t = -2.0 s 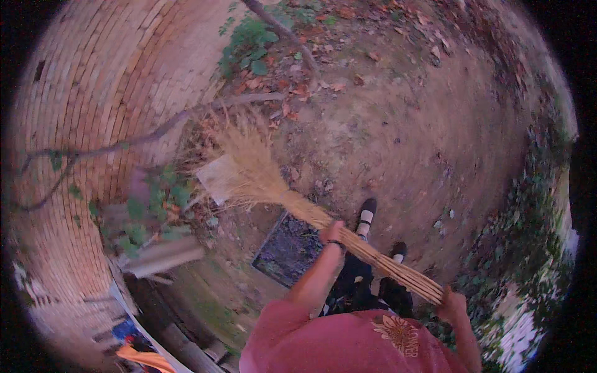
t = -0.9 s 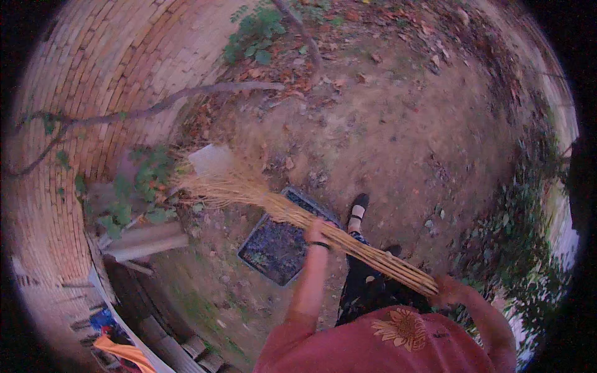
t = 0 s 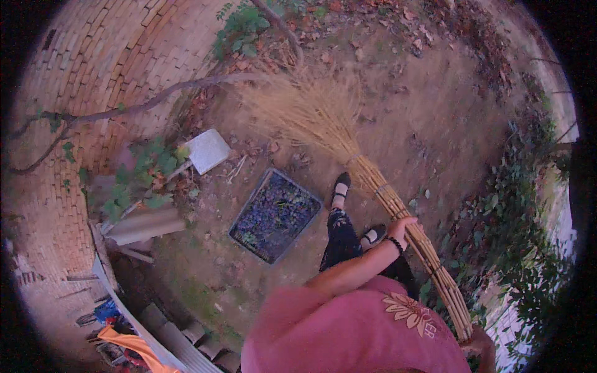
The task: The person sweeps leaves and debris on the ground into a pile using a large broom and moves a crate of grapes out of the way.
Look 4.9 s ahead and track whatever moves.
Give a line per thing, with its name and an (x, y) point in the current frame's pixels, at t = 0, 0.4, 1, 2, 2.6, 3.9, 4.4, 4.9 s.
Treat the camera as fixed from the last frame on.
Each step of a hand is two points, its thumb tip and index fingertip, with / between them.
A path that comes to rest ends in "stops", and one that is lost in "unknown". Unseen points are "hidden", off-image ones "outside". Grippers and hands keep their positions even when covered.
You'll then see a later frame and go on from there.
large bamboo broom: (369, 175) (348, 169) (398, 189) (402, 209) (407, 197) (449, 161) (512, 141) (471, 76)
left hand: (414, 218)/(413, 220) (364, 168)/(369, 173) (429, 220)/(431, 222) (424, 230)/(424, 234) (429, 233)/(425, 233) (478, 191)/(478, 199) (521, 172)/(519, 174) (503, 112)/(501, 116)
right hand: (463, 326)/(471, 313) (465, 267)/(471, 250) (483, 326)/(492, 315) (471, 323)/(475, 319) (442, 338)/(453, 329) (528, 285)/(529, 285) (505, 303)/(516, 294) (530, 233)/(536, 225)

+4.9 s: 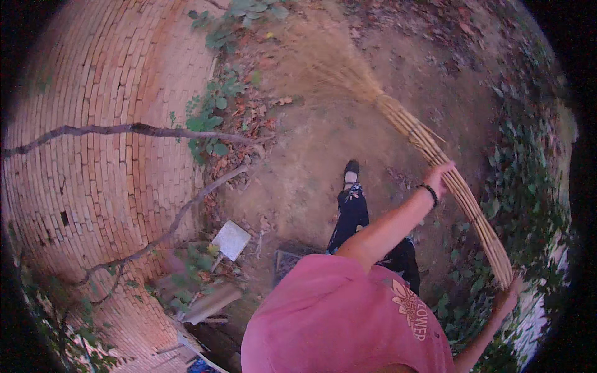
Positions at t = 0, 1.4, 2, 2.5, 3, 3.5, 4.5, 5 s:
large bamboo broom: (403, 119) (343, 19) (217, 86) (266, 38) (315, 43) (236, 85) (359, 61) (295, 69)
left hand: (450, 163)/(451, 165) outside/(388, 5) (209, 106)/(214, 104) (287, 27)/(294, 27) (351, 28)/(353, 34) (233, 98)/(241, 98) (406, 83)/(403, 88) (319, 87)/(320, 92)

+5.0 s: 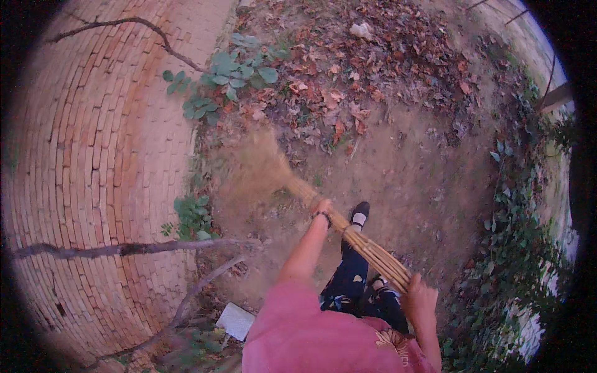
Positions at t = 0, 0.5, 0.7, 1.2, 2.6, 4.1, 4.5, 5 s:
large bamboo broom: (311, 198) (338, 158) (293, 167) (356, 80) (400, 94) (433, 81) (379, 102) (394, 19)
left hand: (329, 202)/(329, 205) (376, 192)/(368, 193) (320, 187)/(318, 193) (378, 109)/(380, 114) (427, 124)/(428, 129) (445, 110)/(437, 113) (384, 127)/(387, 134) (405, 45)/(405, 52)
right hand: (406, 290)/(415, 280) (429, 321)/(443, 305) (407, 284)/(414, 261) (415, 237)/(424, 217) (479, 259)/(485, 245) (481, 243)/(487, 230) (516, 164)/(517, 152) (468, 74)/(477, 67)

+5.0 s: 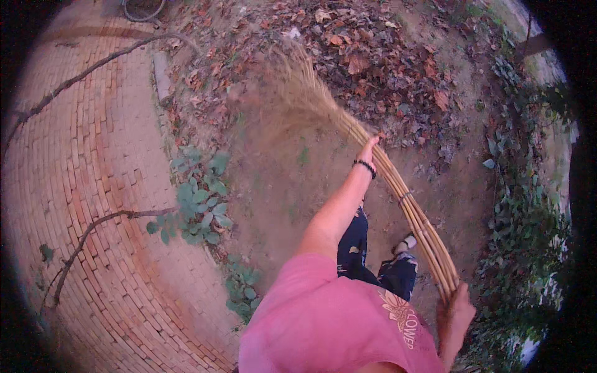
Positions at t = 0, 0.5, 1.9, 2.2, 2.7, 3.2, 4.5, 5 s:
large bamboo broom: (354, 129) (309, 115) (212, 144) (245, 82) (201, 122) (211, 74) (193, 108) (195, 117)
left hand: (374, 136)/(375, 143) (344, 128)/(339, 131) (237, 146)/(244, 151) (275, 101)/(278, 106) (224, 129)/(228, 131) (233, 86)/(238, 90) (214, 120)/(217, 123) (220, 128)/(223, 131)
right hand: (446, 298)/(461, 285) (426, 285)/(438, 271) (272, 161)/(280, 157) (330, 180)/(333, 165) (274, 169)/(276, 161) (236, 142)/(243, 132) (239, 179)/(245, 165) (252, 165)/(255, 160)

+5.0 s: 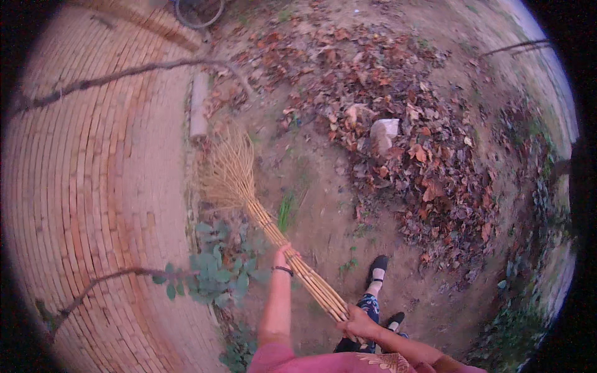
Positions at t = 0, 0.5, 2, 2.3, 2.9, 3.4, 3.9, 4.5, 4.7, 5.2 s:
large bamboo broom: (267, 225) (280, 188) (400, 200) (394, 235) (445, 340) (473, 257) (419, 326) (426, 358) (412, 366) (422, 351)
left hand: (292, 242)/(294, 245) (306, 212)/(303, 213) (412, 230)/(410, 234) (407, 260)/(405, 264) (450, 340)/(448, 344) (463, 257)/(458, 262) (354, 335)/(354, 337) (338, 337)/(337, 337) (351, 324)/(349, 324) (313, 338)/(310, 339)
right hand: (342, 326)/(344, 317) (353, 312)/(354, 299) outside/(416, 363) outside/(419, 369) outside outside outside outside outside outside

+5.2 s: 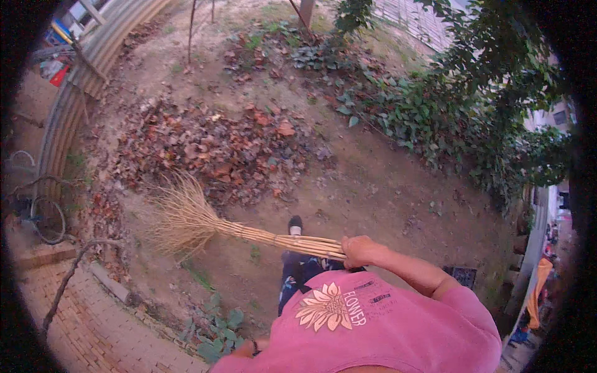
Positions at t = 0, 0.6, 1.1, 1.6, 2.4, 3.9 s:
large bamboo broom: (252, 234) (284, 250) (333, 242) (352, 264) (198, 175) (328, 172)
left hand: (262, 306)/(267, 310) (283, 244)/(287, 244) (347, 254)/(344, 254) (359, 289)/(356, 293) (203, 186)/(198, 188) (343, 183)/(340, 184)
right hand: (349, 261)/(349, 248) (425, 298)/(425, 280) (401, 347)/(409, 339) (377, 371)/(385, 367) (286, 278)/(288, 274) (403, 297)/(408, 293)

